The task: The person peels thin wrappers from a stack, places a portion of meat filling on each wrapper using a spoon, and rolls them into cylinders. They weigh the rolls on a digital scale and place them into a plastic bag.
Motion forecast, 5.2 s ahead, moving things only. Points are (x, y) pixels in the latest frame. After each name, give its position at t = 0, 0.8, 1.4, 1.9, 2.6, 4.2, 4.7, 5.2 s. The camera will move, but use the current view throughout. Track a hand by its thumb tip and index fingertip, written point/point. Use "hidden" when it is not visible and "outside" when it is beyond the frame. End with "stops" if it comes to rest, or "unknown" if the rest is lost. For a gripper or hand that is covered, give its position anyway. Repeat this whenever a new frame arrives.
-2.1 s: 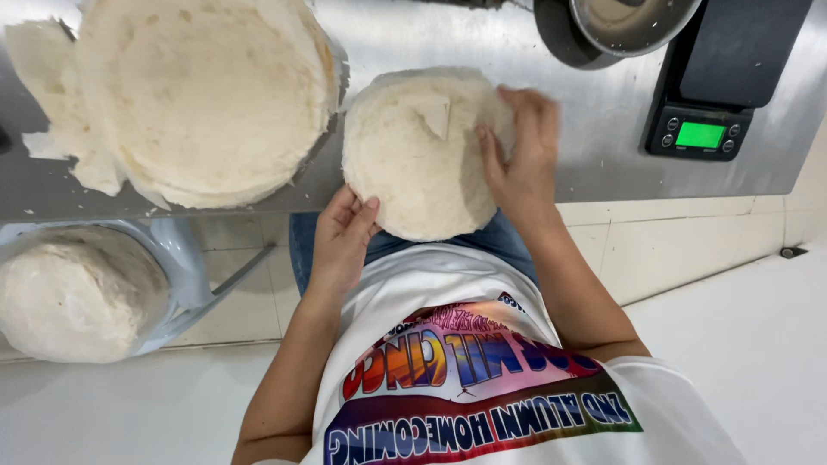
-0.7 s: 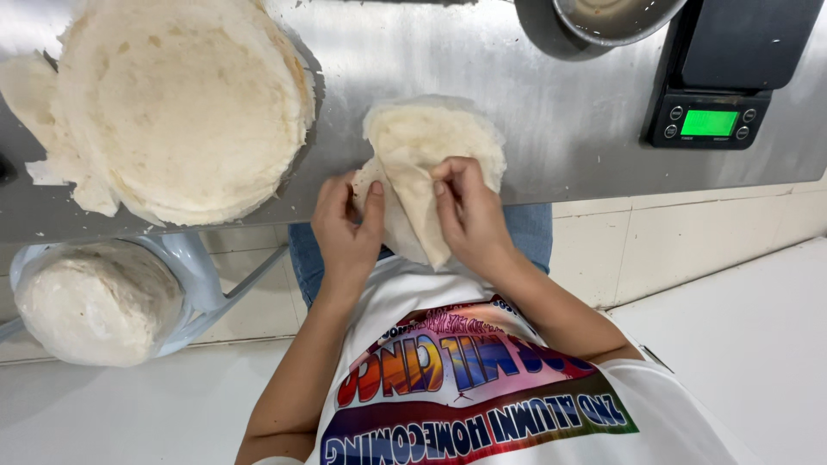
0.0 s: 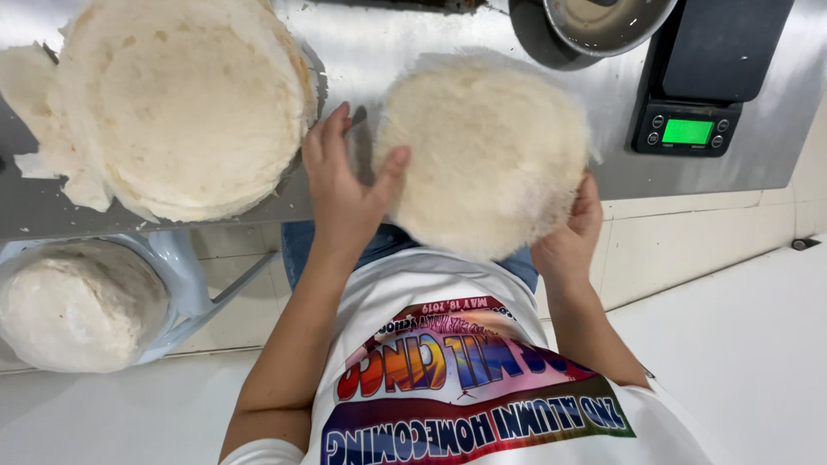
small stack of thin wrappers: (483, 158) (205, 48) (202, 103) stops
thin wrapper / spring roll: (287, 220) (100, 230) (404, 121) (417, 116) (419, 123) (419, 123) (427, 135) (418, 131)
metal fork: hidden outside outside outside (474, 5) (479, 127) hidden hidden
left hand: (403, 159)/(349, 113) (132, 264)/(43, 231) (411, 170)/(399, 147) (433, 161)/(432, 124) (431, 179)/(426, 172) (440, 216)/(434, 206) (424, 171)/(418, 170) (408, 183)/(401, 180)
right hand: (541, 201)/(557, 186) (261, 169)/(255, 174) outside outside (531, 21)/(512, 5) (545, 112)/(521, 121) (545, 41)/(541, 55) (454, 172)/(442, 166)

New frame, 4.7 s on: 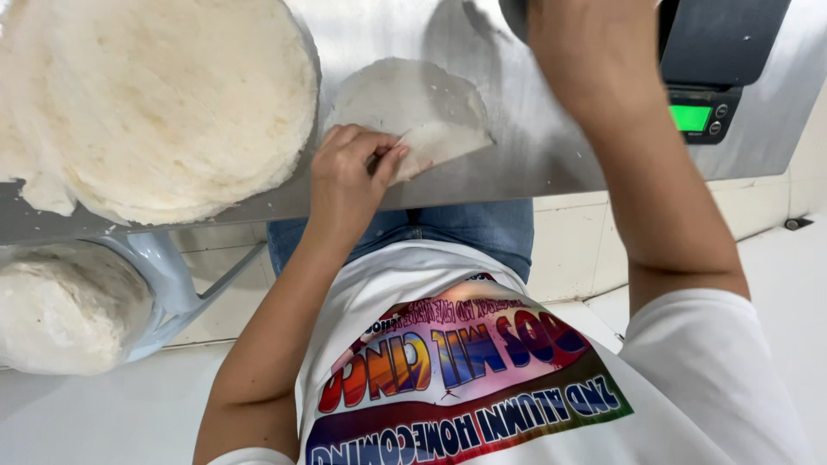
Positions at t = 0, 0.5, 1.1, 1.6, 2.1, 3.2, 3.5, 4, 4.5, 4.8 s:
thin wrapper / spring roll: (411, 119) (401, 114) (386, 105) (390, 120) (411, 117) (416, 112) (413, 111) (400, 97) (435, 132) (435, 131)
left hand: (408, 159)/(401, 157) (390, 172)/(382, 168) (410, 154)/(409, 143) (374, 174)/(374, 164) (411, 163)/(411, 163) (406, 157)/(404, 140) (396, 130)/(405, 116) (395, 143)/(379, 106) (449, 134)/(453, 117) (449, 133)/(456, 115)
right hand: (536, 13)/(532, 28) (439, 159)/(426, 153) (419, 161)/(416, 157) (422, 155)/(408, 144) (432, 161)/(411, 158) (437, 143)/(431, 141) (436, 125)/(431, 118) (426, 108)/(406, 89) (550, 55)/(573, 24) (569, 32)/(593, 26)

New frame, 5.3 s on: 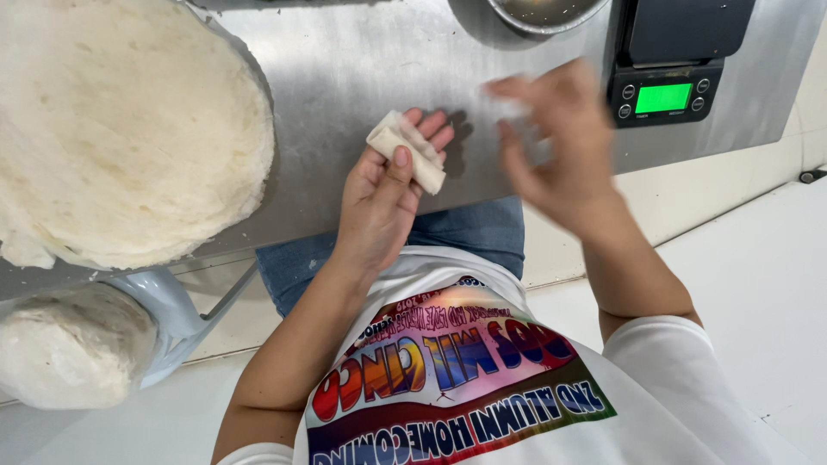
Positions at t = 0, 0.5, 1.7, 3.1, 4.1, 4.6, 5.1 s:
small stack of thin wrappers: (127, 127) (127, 127) (127, 127) (127, 127) (127, 127) (127, 127) (109, 125)
thin wrapper / spring roll: (406, 151) (369, 135) (368, 142) (702, 25) outside (696, 4) (665, 18)
left hand: (407, 160)/(420, 121) (366, 146)/(375, 105) (369, 156)/(363, 139) (292, 137)/(237, 116) (233, 109)/(219, 94) (266, 103)/(232, 88) (230, 105)/(218, 93)
right hand: (508, 120)/(486, 96) (427, 170)/(395, 141) (383, 142)/(378, 134) (687, 49)/(725, 27) (705, 74)/(693, 75) (675, 51)/(686, 37) (459, 178)/(461, 150)

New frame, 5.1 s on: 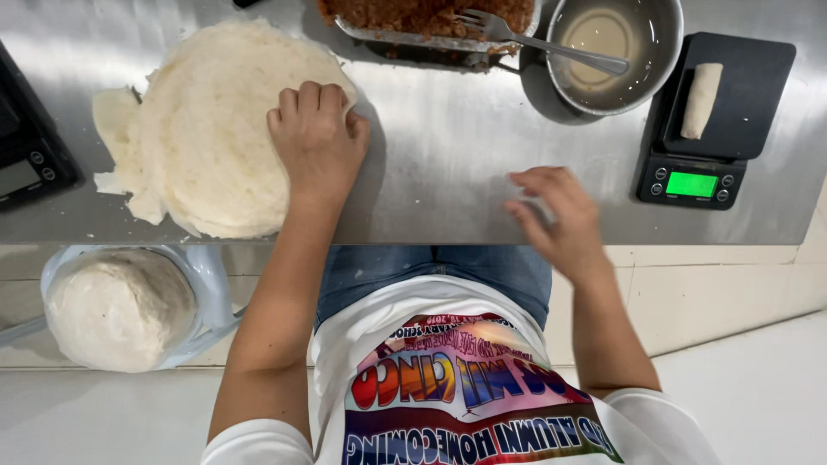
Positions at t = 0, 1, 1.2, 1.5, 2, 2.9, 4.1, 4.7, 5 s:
small stack of thin wrappers: (246, 127) (450, 192) (459, 190) (465, 191) (466, 192) (453, 212) (561, 117) (241, 143) (241, 143)
thin wrapper / spring roll: hidden hidden hidden hidden hidden (416, 270) (144, 265) (437, 195) (428, 175)
metal fork: (540, 44) hidden hidden hidden hidden hidden hidden (520, 45) (533, 47)
left hand: (344, 126)/(339, 115) (373, 224)/(379, 210) (388, 229)/(393, 223) (403, 241)/(406, 238) (419, 238)/(405, 226) (417, 206)/(406, 207) (63, 262)/(90, 291) (364, 186)/(379, 176) (402, 211)/(391, 194)
right hand: (510, 211)/(516, 187) (494, 267)/(464, 250) (417, 265)/(422, 234) (407, 261)/(420, 238) (438, 238)/(434, 239) (430, 231)/(442, 211) (443, 212)/(440, 180) (574, 66)/(569, 59) (622, 76)/(584, 55)

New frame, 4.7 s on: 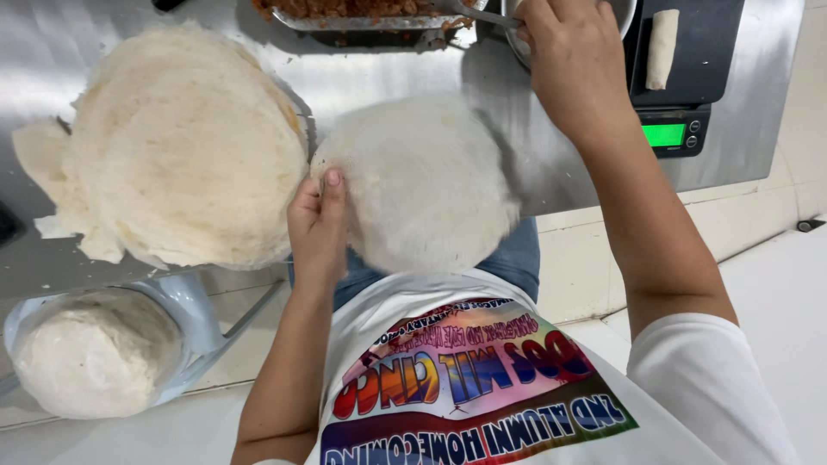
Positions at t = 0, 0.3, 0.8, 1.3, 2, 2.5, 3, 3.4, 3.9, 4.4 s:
thin wrapper / spring roll: (413, 183) (400, 164) (406, 156) (406, 156) (406, 156) (406, 156) (410, 157) (402, 159) (387, 153) (391, 151)
metal fork: (476, 13) (490, 11) outside (434, 71) (465, 179) (461, 191) (486, 111) (509, 35) stops
left hand: (336, 186)/(349, 173) (380, 206)/(365, 190) (385, 166)/(383, 146) (415, 244)/(410, 232) (414, 235)/(410, 227) (415, 239)/(410, 229) (403, 193)/(395, 191) (395, 217)/(385, 214) (409, 198)/(413, 197) (389, 206)/(389, 201)
right hand: (534, 29)/(528, 22) (586, 34)/(545, 16) outside (489, 66)/(471, 64) (536, 185)/(517, 181) (518, 192)/(503, 190) unknown

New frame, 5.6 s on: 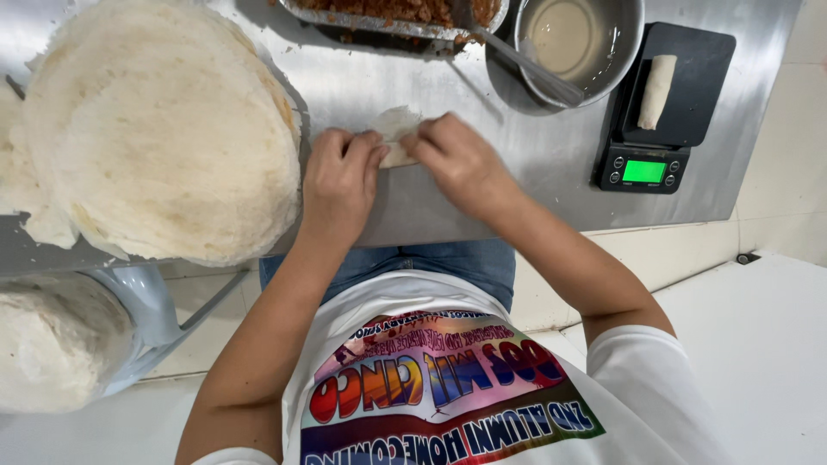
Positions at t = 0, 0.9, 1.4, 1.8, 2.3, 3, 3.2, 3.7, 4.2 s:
thin wrapper / spring roll: (395, 139) (437, 185) (397, 164) (399, 179) (394, 168) (690, 104) (686, 91) (678, 89) (670, 88)
metal fork: (517, 56) (517, 56) (517, 56) (517, 56) (517, 56) (517, 56) (517, 56) (518, 23) outside
left hand: (383, 154)/(381, 148) (446, 192)/(449, 176) (404, 166)/(411, 140) (377, 189)/(375, 174) (395, 184)/(388, 164) (345, 162)/(286, 126) (296, 164)/(269, 146) (265, 179)/(241, 166) (225, 175)/(225, 166)
right hand: (405, 150)/(411, 151) (552, 113)/(574, 102) (457, 193)/(430, 165) (421, 193)/(420, 193) (408, 178)/(406, 165) (689, 138)/(694, 127) (688, 114)/(690, 114) (589, 82)/(570, 52) outside

